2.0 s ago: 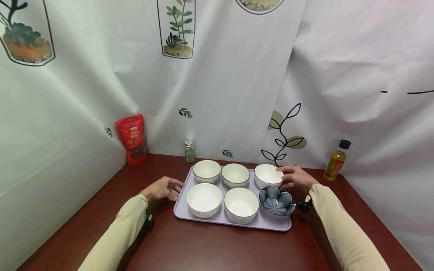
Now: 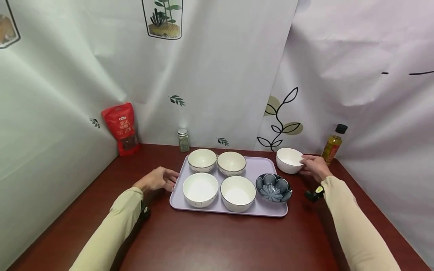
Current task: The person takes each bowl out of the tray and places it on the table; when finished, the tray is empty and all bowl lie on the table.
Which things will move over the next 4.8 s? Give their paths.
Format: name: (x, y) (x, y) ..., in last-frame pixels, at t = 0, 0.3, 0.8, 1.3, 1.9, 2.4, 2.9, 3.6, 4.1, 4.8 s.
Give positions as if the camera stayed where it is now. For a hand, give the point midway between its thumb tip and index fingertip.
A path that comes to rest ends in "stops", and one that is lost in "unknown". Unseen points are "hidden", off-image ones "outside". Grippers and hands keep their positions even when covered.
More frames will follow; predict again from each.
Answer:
blue flower-shaped bowl: (273, 189) (273, 189) (273, 189) (273, 190) (302, 181) (321, 176) (321, 171) (321, 167) stops
right hand: (301, 160) (295, 176) (283, 191) (285, 188) (314, 182) (335, 180) (336, 173) (333, 171) (320, 160) (248, 190)

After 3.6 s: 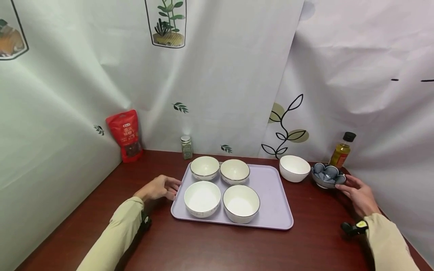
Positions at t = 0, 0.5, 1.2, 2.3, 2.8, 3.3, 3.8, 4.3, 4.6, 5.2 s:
dark-rimmed white bowl: (241, 203) (241, 203) (241, 203) (241, 202) (267, 197) (304, 193) (304, 193) (302, 190) stops
right hand: (341, 180) (327, 168) (251, 200) (243, 202) (270, 197) (308, 193) (308, 192) (307, 189) (307, 191) (282, 187)

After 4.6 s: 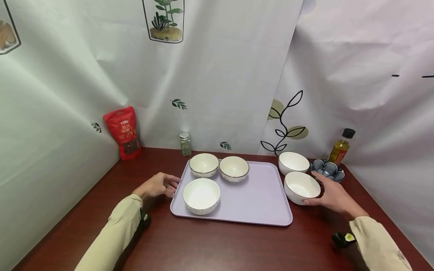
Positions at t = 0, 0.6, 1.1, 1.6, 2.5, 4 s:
cream floral bowl: (234, 169) (234, 169) (234, 169) (234, 169) (234, 167) (306, 169)
right hand: (307, 188) (282, 184) (254, 185) (243, 173) (235, 169) (311, 170)

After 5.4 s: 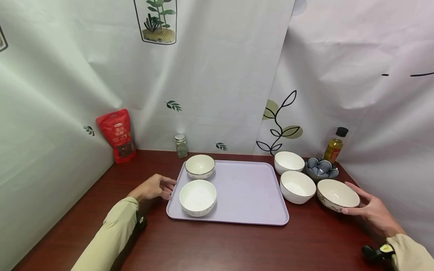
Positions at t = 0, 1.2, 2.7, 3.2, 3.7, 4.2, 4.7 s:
wide white bowl: (198, 198) (198, 198) (198, 197) (198, 197) (197, 196) (219, 194) (252, 197)

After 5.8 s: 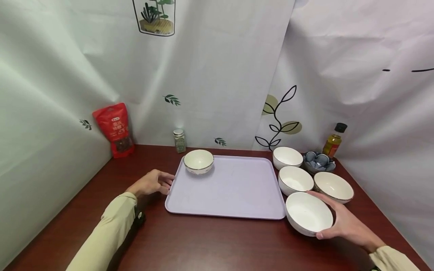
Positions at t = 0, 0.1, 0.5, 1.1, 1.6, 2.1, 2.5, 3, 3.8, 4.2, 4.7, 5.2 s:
cream floral bowl: (199, 161) (199, 161) (199, 161) (199, 161) (199, 161) (199, 161) (199, 161) (198, 161) (199, 161) (204, 156) (212, 159) (247, 172)
right hand: (312, 215) (312, 215) (312, 213) (312, 212) (311, 212) (293, 207) (223, 175) (201, 161) (198, 160) (203, 154) (211, 158) (246, 170)

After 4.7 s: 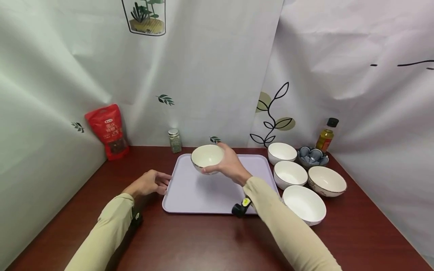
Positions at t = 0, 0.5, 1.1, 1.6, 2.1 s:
cream floral bowl: (207, 158) (242, 169) (288, 188) (335, 197) (362, 216)
right hand: (207, 157) (241, 168) (288, 186) (338, 197) (369, 216)

